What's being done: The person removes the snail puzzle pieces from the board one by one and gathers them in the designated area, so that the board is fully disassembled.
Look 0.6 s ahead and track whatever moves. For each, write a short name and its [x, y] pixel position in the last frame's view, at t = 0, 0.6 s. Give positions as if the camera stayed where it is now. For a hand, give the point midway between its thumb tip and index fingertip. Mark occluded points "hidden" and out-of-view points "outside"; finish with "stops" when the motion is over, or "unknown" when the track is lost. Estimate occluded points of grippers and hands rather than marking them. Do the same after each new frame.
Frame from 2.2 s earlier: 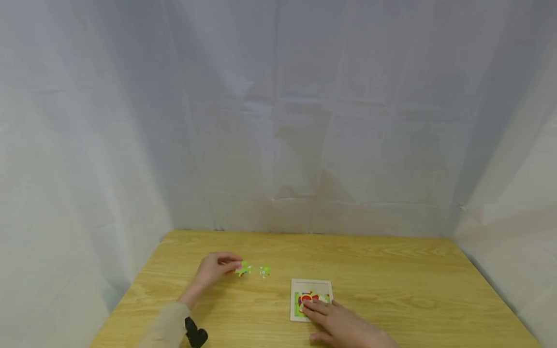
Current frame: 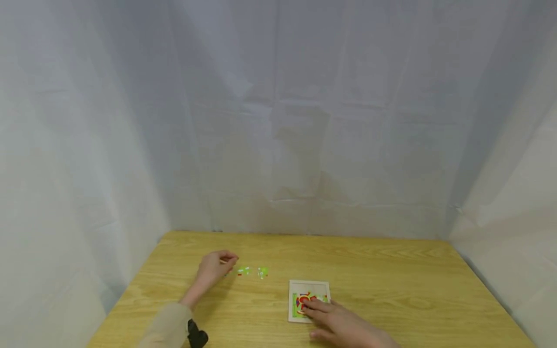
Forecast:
left hand: [231, 256] [262, 256]
right hand: [298, 315] [314, 319]

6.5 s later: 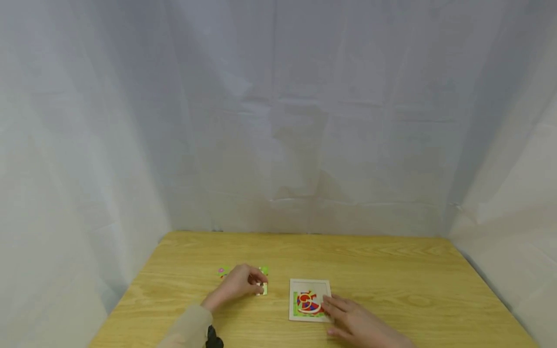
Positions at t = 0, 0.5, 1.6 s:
left hand: [260, 283] [259, 283] [287, 269]

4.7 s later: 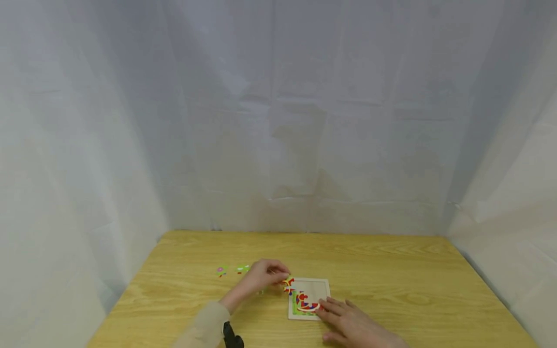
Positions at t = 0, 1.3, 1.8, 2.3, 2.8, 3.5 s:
red, yellow and white puzzle piece: [288, 285] [239, 289] stops
left hand: [282, 271] [237, 276] [236, 274] [247, 260] [269, 261] [289, 282]

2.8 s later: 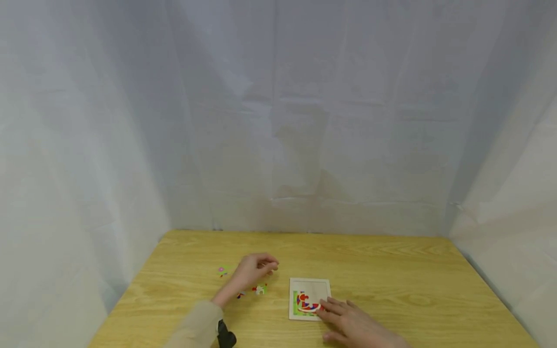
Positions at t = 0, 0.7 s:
left hand: [271, 261] [291, 282]

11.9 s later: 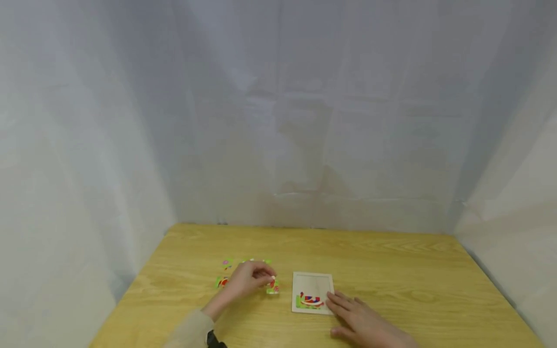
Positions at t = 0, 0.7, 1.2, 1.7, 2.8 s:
red, white and green corner puzzle piece: [272, 287] [263, 300] [263, 299] [263, 300] hidden
left hand: [268, 274] [258, 293] [259, 292] [268, 276] [308, 292]

